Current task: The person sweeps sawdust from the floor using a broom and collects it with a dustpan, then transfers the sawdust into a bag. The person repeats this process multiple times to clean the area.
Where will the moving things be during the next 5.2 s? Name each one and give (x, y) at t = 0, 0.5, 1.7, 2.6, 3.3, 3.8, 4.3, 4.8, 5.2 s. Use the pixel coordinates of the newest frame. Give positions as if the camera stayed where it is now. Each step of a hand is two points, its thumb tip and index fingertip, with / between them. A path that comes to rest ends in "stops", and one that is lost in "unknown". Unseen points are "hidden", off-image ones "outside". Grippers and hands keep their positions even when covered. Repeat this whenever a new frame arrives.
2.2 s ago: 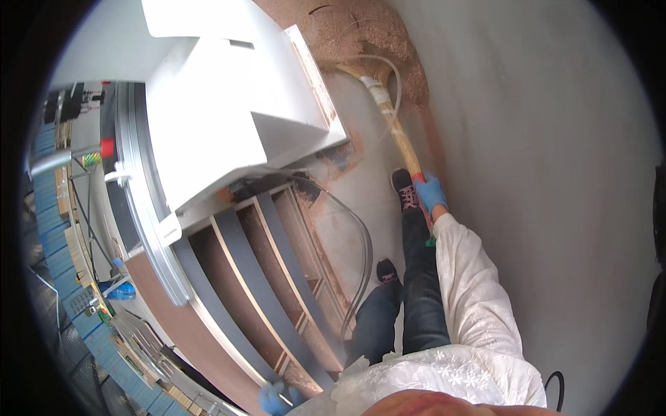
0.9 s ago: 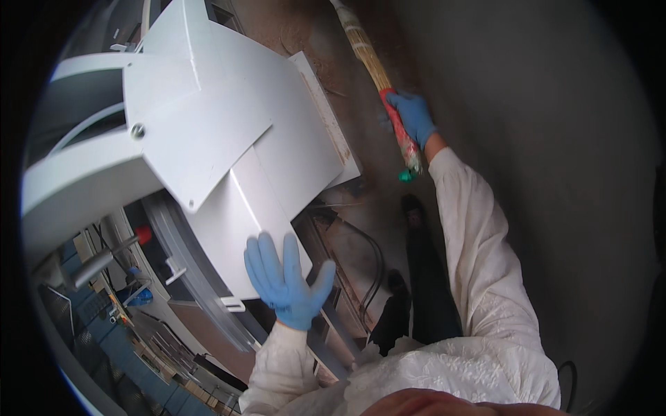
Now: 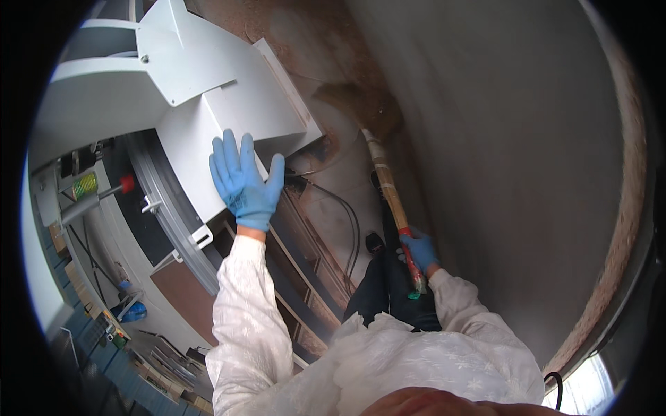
straw broom with red-wrapped handle: (382, 172) (369, 161) (299, 22) (392, 207) (392, 169) (370, 149) (316, 83) (358, 130) (419, 283)
left hand: (278, 156)/(250, 135) (275, 169)/(252, 142) (275, 174)/(255, 148) (276, 154)/(257, 141) (274, 156)/(258, 144) (274, 157)/(259, 146) (274, 160)/(259, 147) (274, 155)/(259, 146) (275, 153)/(259, 142)
right hand: (403, 239)/(404, 229) (384, 235)/(387, 226) (306, 47)/(307, 44) (411, 294)/(411, 276) (379, 215)/(380, 213) (340, 172)/(336, 176) (275, 84)/(271, 86) (356, 203)/(354, 200) (427, 337)/(417, 335)

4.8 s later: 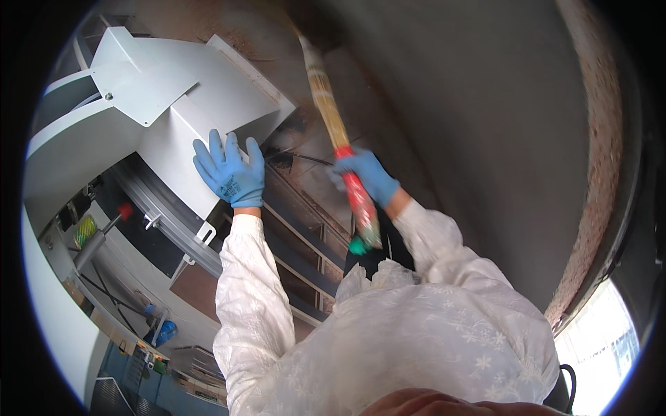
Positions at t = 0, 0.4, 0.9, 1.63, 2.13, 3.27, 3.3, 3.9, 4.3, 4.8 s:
straw broom with red-wrapped handle: (323, 96) (416, 226) (370, 191) (263, 62) (233, 9) (288, 56) (292, 58) (312, 67) (300, 51) (288, 40)
left hand: (250, 140)/(235, 136) (251, 138)/(234, 133) (253, 137)/(236, 131) (253, 145)/(237, 138) (253, 147)/(238, 139) (254, 147)/(239, 139) (255, 147)/(238, 139) (255, 151)/(241, 142) stops
right hand: (338, 163)/(335, 161) (435, 278)/(426, 277) (368, 170)/(362, 176) (232, 75)/(231, 79) (218, 40)/(222, 43) (313, 121)/(318, 104) (321, 125)/(329, 103) (339, 126)/(347, 102) (336, 119)/(343, 92) (304, 87)/(311, 67)

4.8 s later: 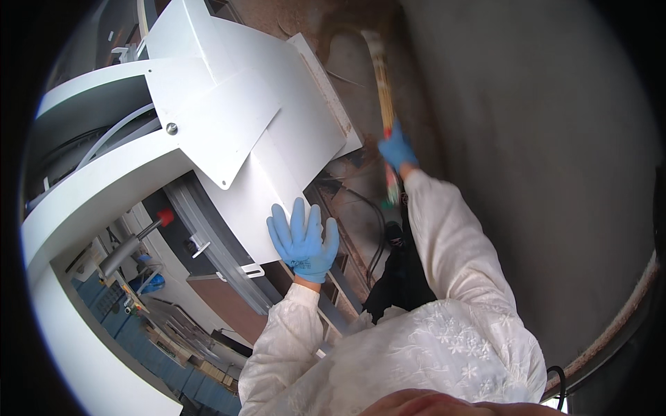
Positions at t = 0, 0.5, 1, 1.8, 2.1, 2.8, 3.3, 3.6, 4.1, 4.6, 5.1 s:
straw broom with red-wrapped handle: (382, 81) (398, 106) (378, 68) (390, 145) (359, 65) (367, 50) (299, 107) (318, 96) (352, 113) (416, 218) (410, 255)
left hand: (327, 221)/(317, 209) (329, 222)/(318, 209) (326, 224)/(317, 211) (326, 223)/(316, 211) (326, 224)/(316, 211) (329, 216)/(315, 206) (331, 215)/(317, 204) (329, 214)/(316, 205) (340, 228)/(322, 210) (382, 343)/(370, 332) (364, 354)/(351, 347)
right hand: (383, 141)/(396, 119) (416, 198)/(427, 172) (381, 121)/(392, 99) (391, 217)/(399, 196) (362, 120)/(363, 107) (380, 133)/(378, 105) (315, 153)/(316, 145) (340, 149)/(337, 135) (385, 165)/(382, 161) (439, 237)/(437, 237) (433, 262)/(430, 262)

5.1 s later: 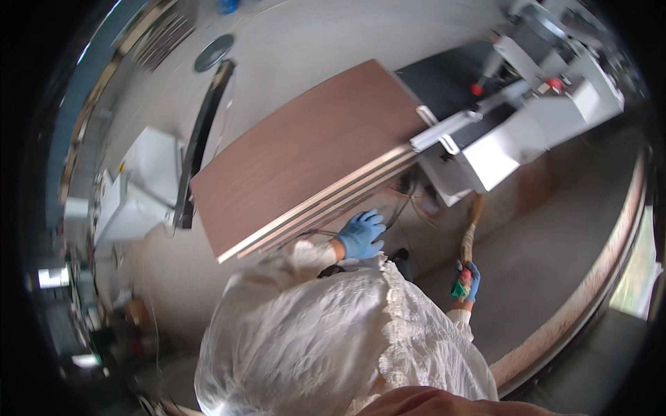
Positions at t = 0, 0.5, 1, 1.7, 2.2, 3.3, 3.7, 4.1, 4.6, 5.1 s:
straw broom with red-wrapped handle: (467, 245) (497, 240) (528, 224) (581, 182) (582, 158) (600, 120) (601, 97) (600, 86) (598, 73) (589, 60)
left hand: (379, 243)/(380, 228) (401, 249)/(401, 237) (416, 221)/(413, 218) (465, 204)/(456, 201) (478, 167)/(467, 177) (528, 132)/(529, 145) (558, 112)/(551, 116) (569, 66)/(561, 61) (570, 77)/(559, 64) (571, 66)/(560, 57)
right hand: (469, 260)/(464, 260) (492, 260)/(489, 260) (529, 240)/(523, 235) (579, 193)/(576, 192) (584, 166)/(582, 165) (606, 130)/(604, 130) (607, 106)/(605, 105) (609, 96)/(606, 98) (605, 79)/(603, 82) (597, 65)/(595, 68)

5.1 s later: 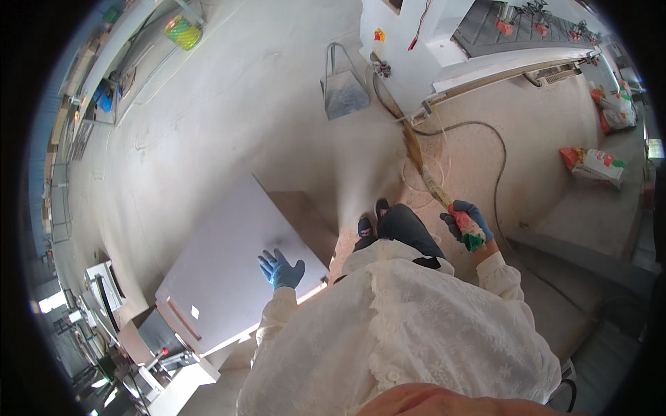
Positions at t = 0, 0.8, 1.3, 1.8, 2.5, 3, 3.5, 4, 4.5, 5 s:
straw broom with red-wrapped handle: (433, 185) (445, 127) (415, 132) (405, 145) (410, 216) (394, 245) (384, 277) (356, 325) (333, 338) (329, 344)
gray long-handled dustpan: (343, 92) (343, 92) (347, 87) (345, 91) (367, 119) (414, 176) (439, 235) (415, 294) (383, 316) (365, 334)
left hand: (301, 263)/(274, 250) (329, 78)/(328, 60) (329, 66)/(338, 55) (327, 59)/(328, 58) (364, 89)/(358, 85) (430, 142)/(424, 138) (478, 224)/(474, 219) (457, 318)/(454, 314) (400, 362)/(401, 361) (371, 374)/(374, 374)
right hand: (456, 204)/(450, 207) (442, 147)/(437, 150) (403, 147)/(394, 152) (389, 160)/(380, 162) (394, 226)/(386, 224) (372, 250)/(372, 246) (362, 284)/(359, 275) (337, 315)/(338, 306) (327, 323)/(333, 316) (324, 336)/(329, 327)

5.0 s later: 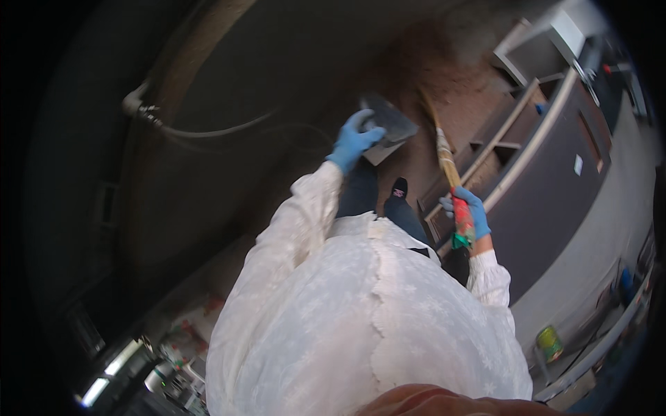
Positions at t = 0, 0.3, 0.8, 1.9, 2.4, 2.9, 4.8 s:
straw broom with red-wrapped handle: (446, 161) (431, 136) (422, 99) (426, 81) (423, 80) (422, 82) (480, 91)
gray long-handled dustpan: (386, 125) (368, 89) (386, 68) (383, 78) (382, 73) (384, 78) (437, 92)
translucent white air hose: (250, 125) (250, 125) (250, 125) (250, 125) (250, 125) (215, 187) (212, 230)
left hand: (382, 132)/(372, 114) (387, 106)/(380, 93) (405, 89)/(401, 82) (404, 96)/(396, 94) (403, 93)/(397, 92) (299, 111)/(293, 109) (294, 229)/(287, 233)
right hand: (457, 187)/(450, 192) (444, 166)/(437, 172) (436, 123)/(427, 128) (442, 99)/(430, 100) (437, 93)/(425, 97) (441, 94)/(429, 95) (499, 109)/(487, 109)

